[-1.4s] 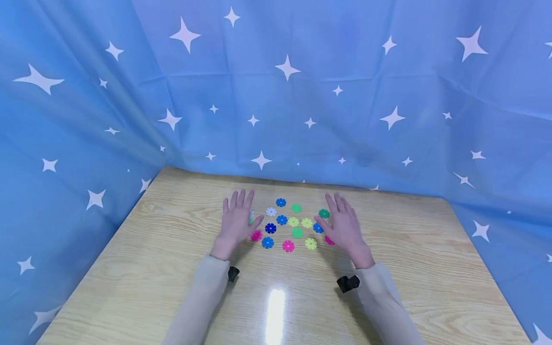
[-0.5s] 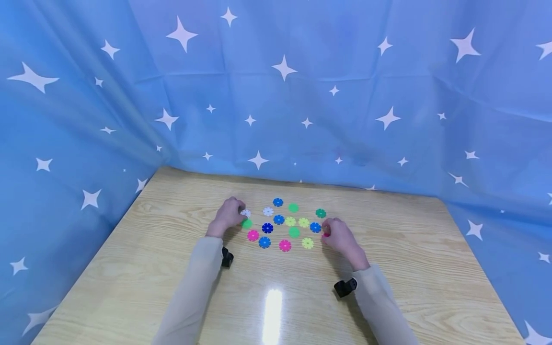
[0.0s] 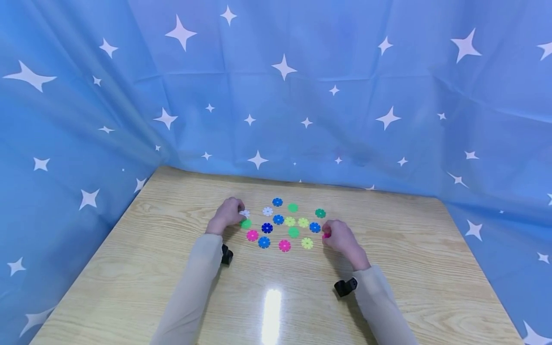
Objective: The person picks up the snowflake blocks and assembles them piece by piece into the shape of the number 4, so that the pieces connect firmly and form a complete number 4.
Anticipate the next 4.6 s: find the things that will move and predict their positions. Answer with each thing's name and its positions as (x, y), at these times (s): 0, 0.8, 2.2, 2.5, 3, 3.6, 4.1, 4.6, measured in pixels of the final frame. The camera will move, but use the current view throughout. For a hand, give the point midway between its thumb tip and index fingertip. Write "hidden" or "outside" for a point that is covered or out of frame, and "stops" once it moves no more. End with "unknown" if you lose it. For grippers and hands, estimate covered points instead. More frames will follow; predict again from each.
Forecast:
white snowflake block: (245, 214) (242, 212) (266, 211) (275, 215) (280, 219) stops
pink snowflake block: (327, 235) (330, 235) (301, 229) (294, 222) (291, 220) stops
left hand: (251, 215) (245, 212) (274, 213) (282, 216) (287, 218) stops
right hand: (331, 236) (333, 238) (310, 226) (304, 221) (302, 217) (303, 217) (300, 219) (297, 218)

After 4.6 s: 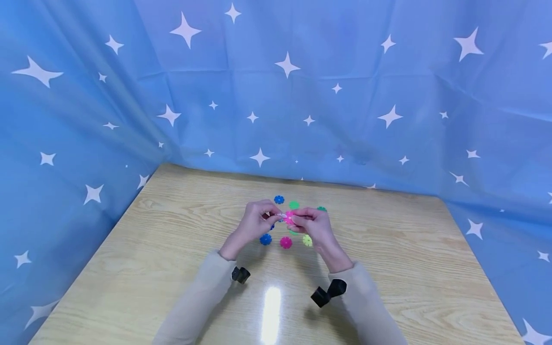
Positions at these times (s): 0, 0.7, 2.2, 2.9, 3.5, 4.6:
white snowflake block: (281, 218) (277, 207) (274, 206) (277, 208) (278, 207) (270, 200)
pink snowflake block: (290, 218) (286, 209) (283, 207) (285, 210) (285, 210) (281, 202)
yellow snowflake block: (308, 241) (308, 241) (307, 232) (298, 211) (297, 211) (292, 200)
left hand: (289, 217) (285, 208) (281, 208) (283, 210) (284, 210) (293, 206)
right hand: (299, 216) (310, 223) (316, 231) (310, 210) (308, 211) (303, 202)

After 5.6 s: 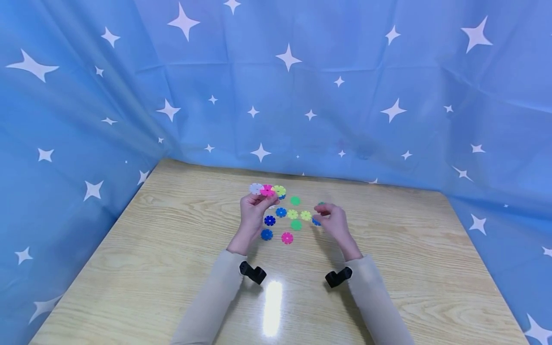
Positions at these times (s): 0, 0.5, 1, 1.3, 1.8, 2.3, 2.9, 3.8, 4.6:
white snowflake block: (256, 189) (252, 188) (252, 189) (251, 189) (253, 189) (258, 192) (260, 194) (256, 199) (242, 189)
pink snowflake block: (267, 191) (264, 189) (263, 190) (263, 190) (265, 191) (270, 193) (271, 196) (267, 200) (253, 190)
yellow snowflake block: (279, 191) (276, 189) (275, 190) (275, 190) (276, 191) (281, 194) (283, 195) (279, 198) (264, 188)
blue snowflake block: (317, 221) (317, 220) (318, 221) (315, 220) (306, 206) (296, 196) (293, 197) (288, 198) (275, 191)
right hand: (322, 212) (324, 220) (326, 224) (326, 218) (317, 204) (308, 194) (304, 195) (297, 197) (321, 198)

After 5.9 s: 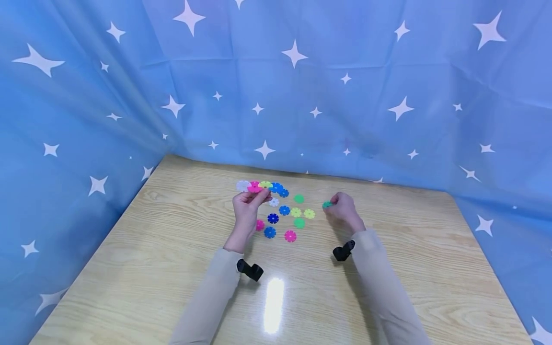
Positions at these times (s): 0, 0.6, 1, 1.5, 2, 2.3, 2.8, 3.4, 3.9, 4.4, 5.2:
dark green snowflake block: (327, 205) (317, 199) (309, 194) (297, 192) (294, 193) (294, 193) (291, 195) (291, 195) (293, 191) (288, 192) (283, 190)
left hand: (274, 189) (276, 190) (276, 190) (279, 192) (280, 193) (281, 194) (278, 195) (278, 194) (281, 194) (292, 197) (288, 196)
right hand: (336, 207) (327, 199) (319, 195) (309, 192) (306, 193) (305, 194) (301, 196) (301, 196) (304, 191) (300, 192) (295, 190)

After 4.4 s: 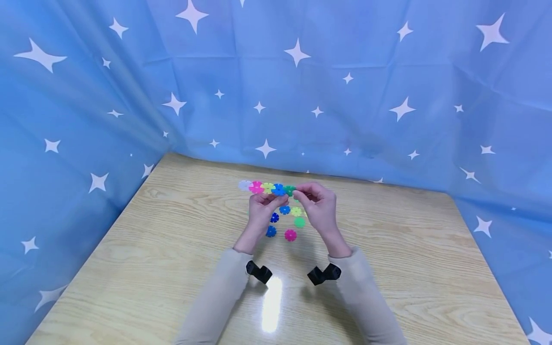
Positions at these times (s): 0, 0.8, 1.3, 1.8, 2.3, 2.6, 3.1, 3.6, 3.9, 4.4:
white snowflake block: (245, 185) (240, 187) (232, 185) stops
pink snowflake block: (256, 187) (251, 188) (244, 186) (241, 187) (239, 188) (240, 186) (242, 187) (244, 189) (246, 190) (242, 188)
yellow snowflake block: (267, 188) (262, 188) (255, 186) (252, 186) (250, 187) (252, 186) (253, 186) (256, 188) (257, 189) (253, 186)
blue snowflake block: (279, 190) (273, 190) (265, 188) (263, 188) (262, 187) (263, 187) (264, 188) (267, 190) (268, 191) (264, 187)
dark green snowflake block: (290, 191) (285, 189) (277, 188) (275, 188) (273, 187) (274, 187) (276, 188) (278, 190) (279, 191) (276, 186)
yellow snowflake block: hidden hidden hidden (309, 212) (311, 213) (311, 216) (302, 203) (290, 194) (289, 194) (287, 187)
left hand: (293, 196) (289, 195) (280, 195) (279, 193) (277, 193) (280, 194) (280, 196) (282, 196) (283, 197) (281, 192)
right hand: (301, 191) (296, 189) (306, 200) (314, 211) (317, 214) (318, 212) (312, 196) (302, 190) (300, 190) (296, 188)

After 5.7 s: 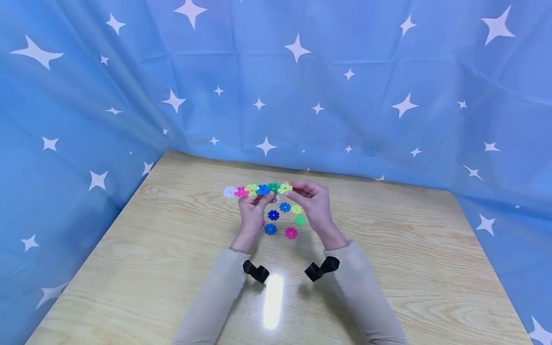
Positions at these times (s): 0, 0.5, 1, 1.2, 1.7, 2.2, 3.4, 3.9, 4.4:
pink snowflake block: (241, 193) (245, 196) (245, 195) (244, 195) (243, 194) (243, 187) (236, 184) stops
right hand: (294, 190) (295, 182) (295, 182) (294, 183) (295, 186) (300, 180) (307, 196) (310, 193) (308, 184)

